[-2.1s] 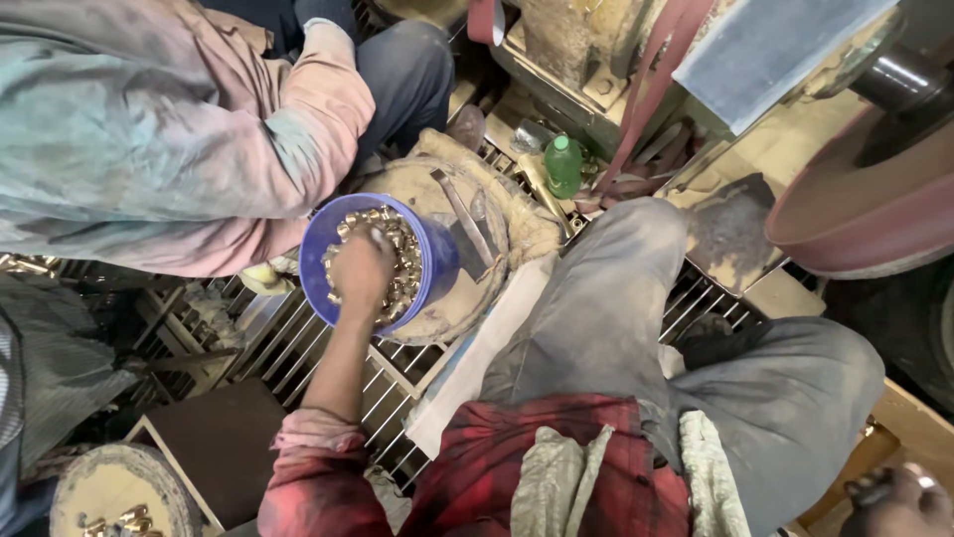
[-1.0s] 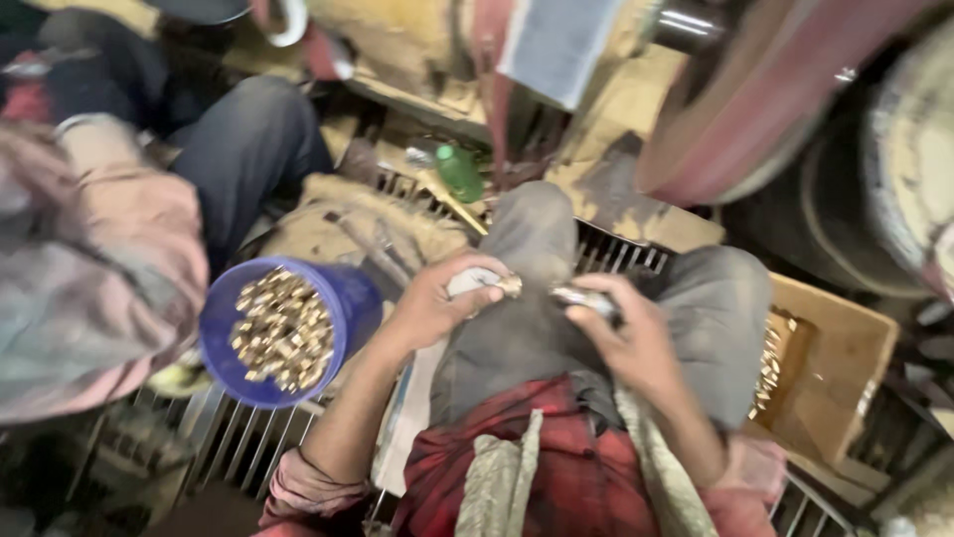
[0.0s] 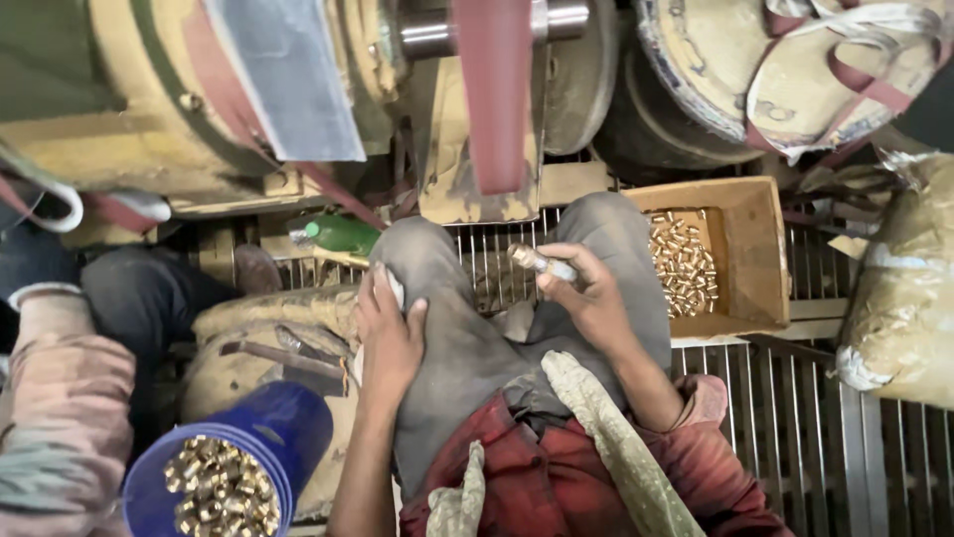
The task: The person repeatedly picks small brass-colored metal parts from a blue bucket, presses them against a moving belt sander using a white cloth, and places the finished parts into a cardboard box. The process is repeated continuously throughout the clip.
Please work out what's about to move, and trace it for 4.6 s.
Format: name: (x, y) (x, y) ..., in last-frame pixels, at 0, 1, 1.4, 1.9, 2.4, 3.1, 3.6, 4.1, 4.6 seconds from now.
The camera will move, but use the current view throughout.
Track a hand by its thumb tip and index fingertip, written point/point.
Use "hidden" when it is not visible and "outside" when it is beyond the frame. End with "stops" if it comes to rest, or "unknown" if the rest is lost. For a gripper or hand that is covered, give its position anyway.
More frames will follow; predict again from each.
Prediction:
white cloth: (394, 286) (486, 214) (494, 201) (493, 204) (492, 219) (495, 199) (491, 214) (492, 203) (494, 200)
metal holder rod: (553, 267) (540, 188) (545, 169) (543, 176) (546, 192) (546, 167) (545, 186) (540, 175) (550, 167)
small brass fitting: (525, 257) (503, 197) (505, 192) (506, 185) (511, 202) (512, 197) (512, 193) (503, 184) (505, 186)
left hand: (416, 300)/(377, 263) (495, 202)/(500, 197) (499, 187)/(504, 181) (502, 189)/(509, 185) (502, 210)/(503, 203) (500, 181)/(505, 171) (500, 203)/(504, 194) (496, 188)/(502, 178) (501, 184)/(504, 174)
right hand: (541, 279)/(539, 256) (531, 195)/(530, 184) (531, 175)/(530, 168) (534, 184)/(533, 172) (540, 195)/(538, 186) (528, 163)/(528, 163) (536, 194)/(534, 180) (529, 181)/(531, 172) (534, 161)/(531, 171)

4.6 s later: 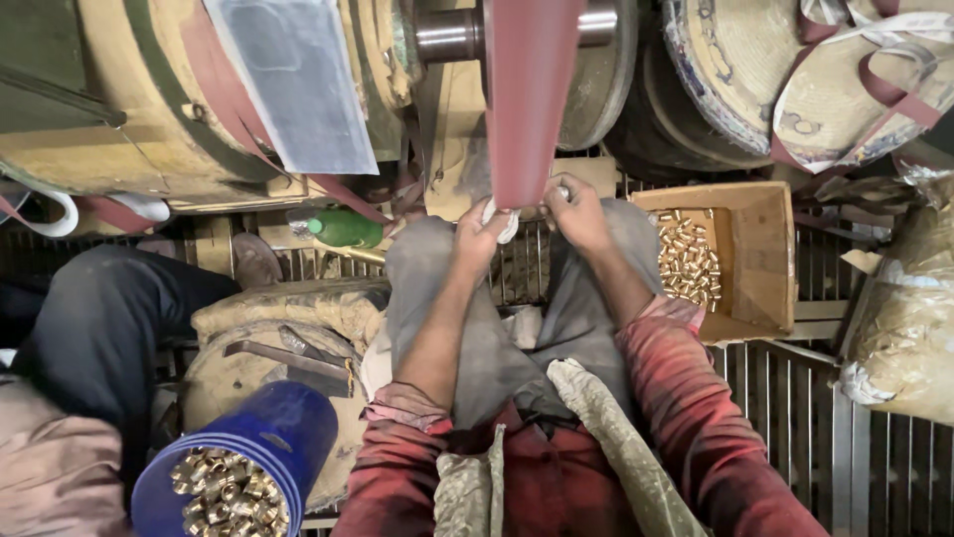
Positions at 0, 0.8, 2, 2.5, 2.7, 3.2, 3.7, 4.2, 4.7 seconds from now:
white cloth: (502, 222) (503, 234) (497, 242) (436, 301) (303, 363) (222, 436) (236, 441) (196, 476) (444, 339)
metal holder rod: (560, 192) (555, 212) (557, 230) (630, 253) (739, 255) (716, 280) (712, 262) (718, 248) (499, 327)
small brass fitting: (515, 211) (517, 215) (518, 227) (637, 240) (742, 243) hidden hidden hidden hidden
small brass fitting: hidden hidden hidden hidden hidden hidden hidden (180, 447) (466, 313)
left hand: (510, 208)/(513, 197) (509, 222)/(513, 216) (506, 232)/(509, 216) (447, 296)/(447, 279) (321, 347)/(313, 336) (228, 437)/(205, 423) (247, 444)/(220, 433) (186, 451)/(171, 438) (468, 326)/(462, 302)
right hand: (544, 186)/(541, 195) (544, 220)/(549, 206) (541, 223)/(542, 224) (625, 259)/(629, 244) (730, 255)/(724, 252) (693, 268)/(702, 275) (692, 257)/(696, 262) (710, 259)/(711, 240) (494, 342)/(490, 309)

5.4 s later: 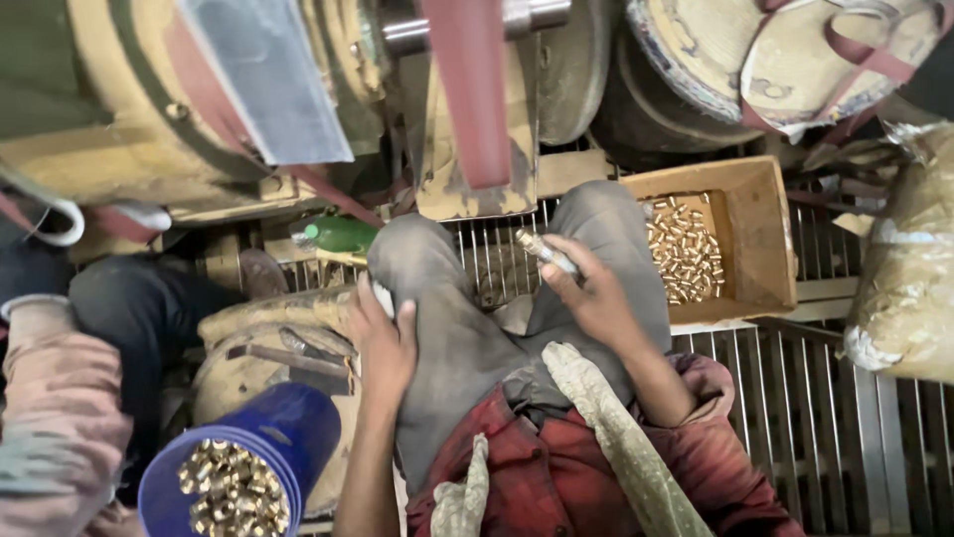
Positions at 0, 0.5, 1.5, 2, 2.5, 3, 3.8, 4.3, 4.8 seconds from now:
white cloth: (382, 297) (464, 257) (483, 208) (481, 209) (481, 211) (483, 207) (482, 214) (485, 208) (483, 219)
metal holder rod: (556, 258) (542, 255) (532, 180) (529, 184) (527, 187) (538, 175) (532, 190) (535, 174) (532, 193)
small brass fitting: (528, 240) (502, 254) (496, 211) (493, 193) (495, 195) stops
left hand: (404, 303)/(360, 275) (476, 272)/(470, 244) (487, 196)/(493, 192) (488, 197)/(493, 191) (488, 199)/(494, 195) (489, 193)/(495, 186) (488, 205)/(493, 201) (490, 195)/(494, 182) (486, 210)/(493, 202)
right hand: (543, 270)/(542, 242) (530, 273)/(530, 244) (515, 184)/(515, 177) (515, 193)/(516, 179) (517, 194)/(518, 180) (520, 174)/(517, 179) (524, 191)/(522, 186) (516, 175)/(515, 176) (523, 203)/(525, 188)

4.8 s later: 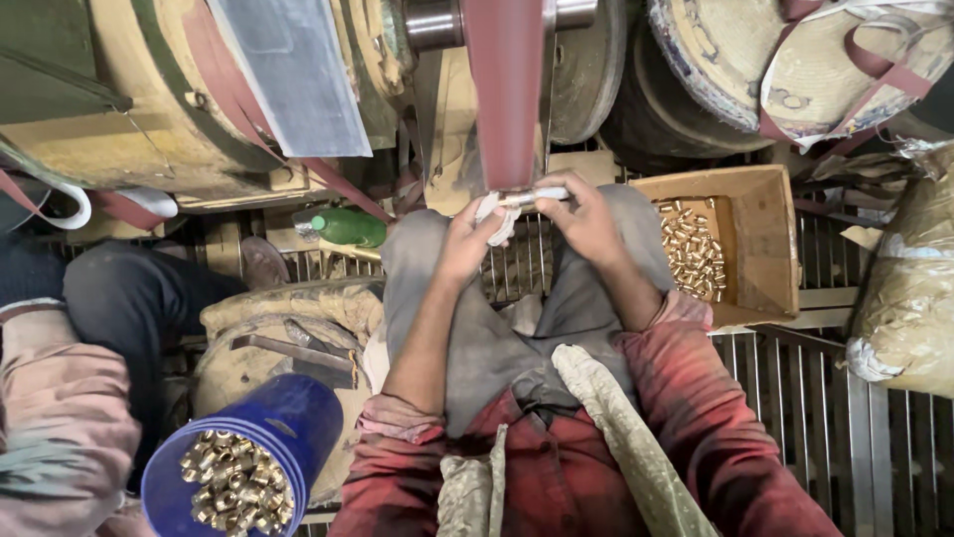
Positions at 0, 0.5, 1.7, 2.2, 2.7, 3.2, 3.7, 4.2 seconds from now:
white cloth: (496, 218) (497, 207) (497, 262) (226, 408) (226, 431) (334, 366) (455, 308) (394, 288)
metal holder rod: (547, 194) (550, 180) (555, 260) (647, 242) (722, 226) (511, 290) (504, 302) (571, 262)
small brass fitting: (513, 198) hidden (541, 246) (712, 258) hidden hidden hidden hidden
small brass fitting: hidden hidden hidden hidden hidden (347, 334) (483, 294) (537, 254)
left hand: (500, 209)/(506, 201) (504, 190)/(510, 183) (505, 266)/(507, 239) (241, 393)/(236, 386) (233, 429)/(215, 421) (347, 351)/(339, 323) (483, 306)/(483, 285) (408, 297)/(386, 267)
right hand: (539, 203)/(540, 189) (532, 178)/(533, 176) (548, 264)/(551, 241) (722, 241)/(722, 256) (706, 228)/(709, 225) (506, 308)/(505, 278) (511, 306)/(497, 302) (557, 273)/(555, 251)

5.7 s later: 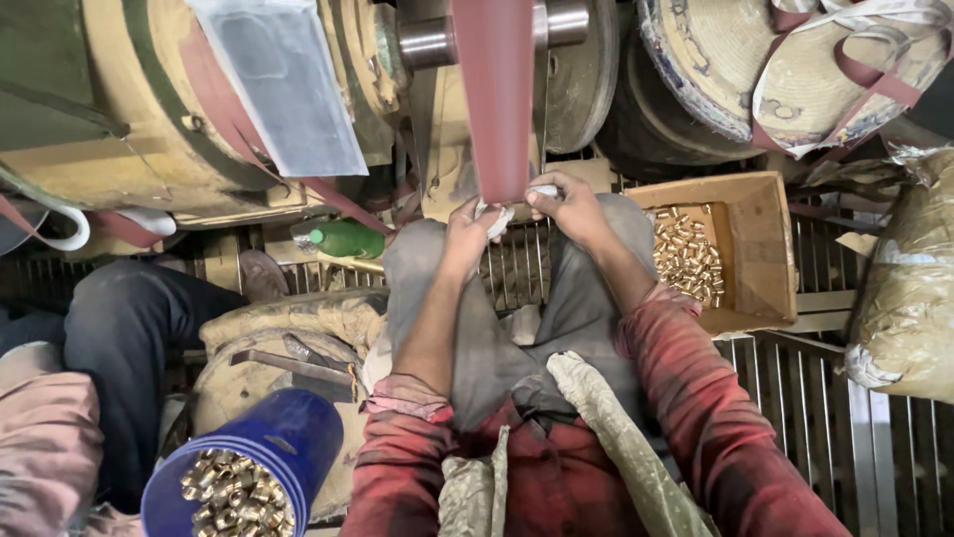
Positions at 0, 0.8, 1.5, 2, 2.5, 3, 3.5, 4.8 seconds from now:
white cloth: (495, 219) (496, 223) (492, 221) (494, 224) (496, 221) (494, 229) (497, 220) (480, 274)
metal holder rod: (543, 191) (545, 194) (532, 199) (544, 198) (546, 190) (540, 206) (549, 193) (560, 264)
small brass fitting: hidden hidden (507, 204) (509, 208) (507, 210) (505, 212) hidden (548, 252)
left hand: (501, 203)/(507, 197) (501, 209)/(507, 199) (500, 208)/(506, 203) (500, 211)/(507, 208) (501, 204)/(507, 198) (498, 220)/(505, 213) (502, 203)/(509, 199) (484, 275)/(484, 246)
right hand: (528, 192)/(525, 185) (533, 199)/(531, 192) (538, 176)/(530, 201) (535, 201)/(532, 195) (529, 189)/(527, 186) (536, 214)/(536, 200) (533, 192)/(530, 188) (555, 275)/(560, 251)

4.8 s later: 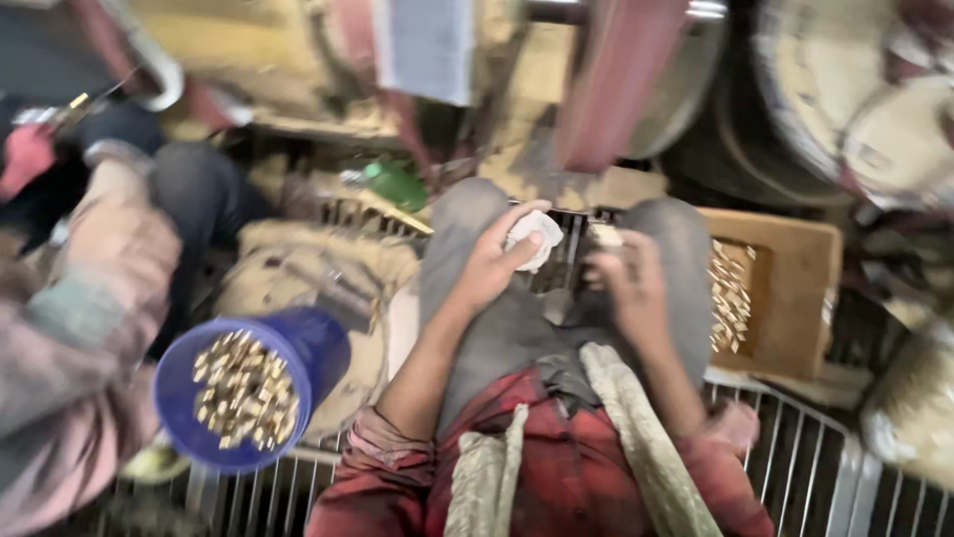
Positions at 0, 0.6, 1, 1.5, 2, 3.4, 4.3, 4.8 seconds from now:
white cloth: (532, 237) (212, 334) (254, 337) (284, 322) (445, 305) (443, 252) (538, 234) (547, 202)
metal holder rod: (611, 249) (712, 269) (773, 280) (661, 254) (499, 294) (632, 268) (596, 235) (606, 190)
small brass fitting: hidden hidden hidden (315, 304) (474, 304) (620, 247) (563, 229) (576, 191)
left hand: (537, 238)/(543, 212) (235, 327)/(229, 321) (265, 329)/(253, 319) (309, 316)/(301, 300) (466, 310)/(468, 290) (461, 269)/(437, 228) (552, 231)/(554, 219) (557, 190)/(564, 189)
right hand: (604, 258)/(614, 237) (759, 275)/(762, 277) (770, 276)/(771, 280) (651, 263)/(664, 243) (487, 303)/(489, 289) (616, 270)/(622, 249) (593, 234)/(586, 225) (594, 190)/(593, 185)

